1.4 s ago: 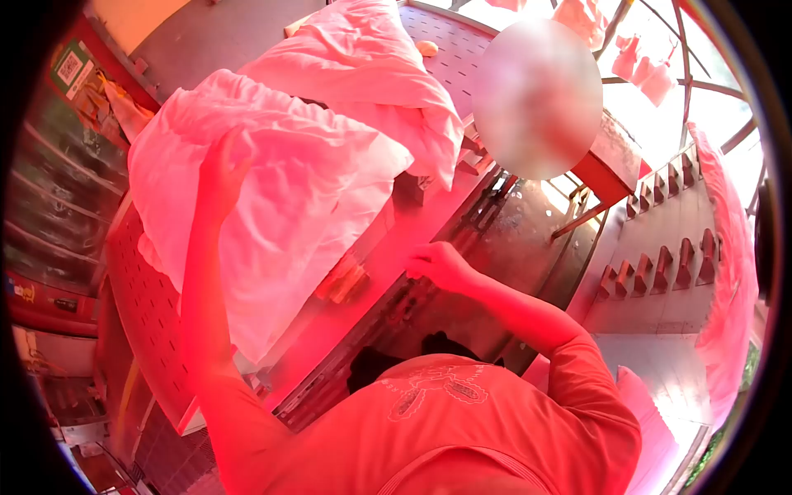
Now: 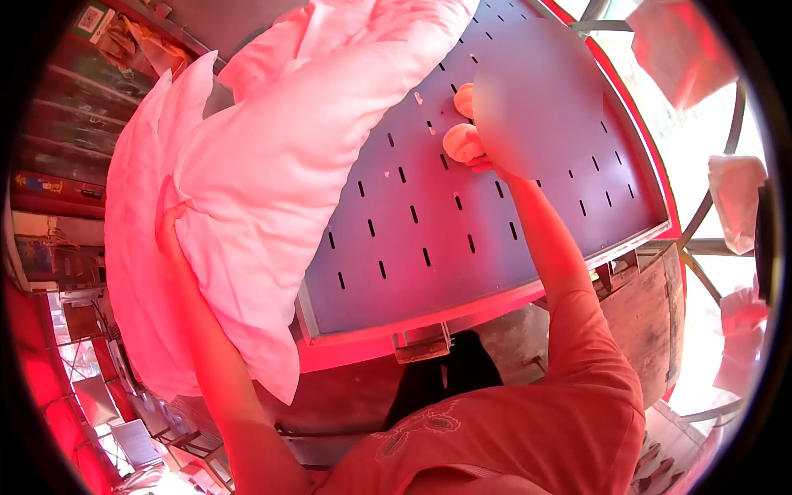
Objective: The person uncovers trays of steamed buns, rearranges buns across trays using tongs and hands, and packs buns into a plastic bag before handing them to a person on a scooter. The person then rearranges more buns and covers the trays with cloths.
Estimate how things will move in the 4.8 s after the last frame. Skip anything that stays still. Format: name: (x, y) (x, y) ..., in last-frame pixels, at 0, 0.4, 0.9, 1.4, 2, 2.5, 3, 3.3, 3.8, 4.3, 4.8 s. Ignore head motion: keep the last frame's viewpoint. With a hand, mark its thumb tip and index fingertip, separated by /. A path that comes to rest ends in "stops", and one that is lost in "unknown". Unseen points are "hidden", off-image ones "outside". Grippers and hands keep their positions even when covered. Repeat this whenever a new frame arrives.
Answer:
smooth white quilt: (142, 235) (142, 235) (142, 235) (142, 235) (142, 235) (142, 235) (142, 235) (142, 235) (142, 235) (208, 233) (110, 321)
crumpled white quilt: (297, 167) (279, 171) (263, 199) (94, 337) stops
twisted steamed bun: (463, 144) (458, 135) (479, 122) (236, 180) (106, 353) (146, 360) (145, 364) (138, 367) stops
twisted steamed bun: (468, 100) (468, 100) (471, 101) (245, 221) (113, 344) (137, 342) (139, 345) (130, 345) (136, 314) (118, 331) (100, 361)
twisted steamed bun: hidden hidden hidden hidden hidden (120, 367) (114, 360) (106, 363) (123, 348) (115, 359) (115, 359)
left hand: (167, 208)/(154, 184) (204, 231)/(187, 196) (277, 287)/(253, 249) (219, 443)/(208, 433) (195, 455)/(189, 450) (145, 414)/(141, 407) (149, 369)/(140, 357) (135, 366)/(134, 357) (129, 362)/(135, 357) (115, 319)/(121, 312) (100, 336)/(103, 326)
right hand: (461, 137)/(473, 107) (457, 136)/(455, 111) (462, 115)/(459, 87) (212, 161)/(222, 147) (104, 352)/(110, 351) (147, 364)/(143, 355) (144, 350)/(132, 341) (132, 350)/(129, 341) (144, 326)/(143, 322) (160, 303)/(165, 299) (75, 341)/(77, 337)

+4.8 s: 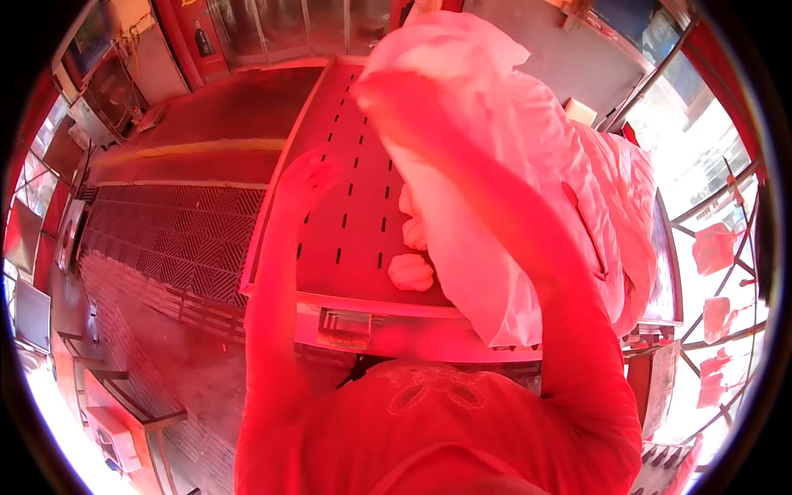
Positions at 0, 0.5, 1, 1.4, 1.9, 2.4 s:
smooth white quilt: (483, 179) (406, 198) (448, 213) (462, 226) (501, 224) (501, 224)
crumpled white quilt: (625, 217) (625, 217) (625, 217) (625, 217) (657, 250) (667, 258)
long tongs: (587, 229) (587, 229) (587, 229) (571, 229) (562, 262) (562, 262)
left hand: (311, 159)/(318, 153) (237, 279)/(233, 250) (234, 276)/(226, 262) (322, 272)/(310, 254) (379, 308)/(371, 290) (621, 338)/(618, 335)
right hand: (374, 96)/(383, 99) (429, 294)/(417, 257) (560, 276)/(589, 245) (568, 265)/(584, 248) (650, 296)/(654, 304) (653, 269)/(646, 266)

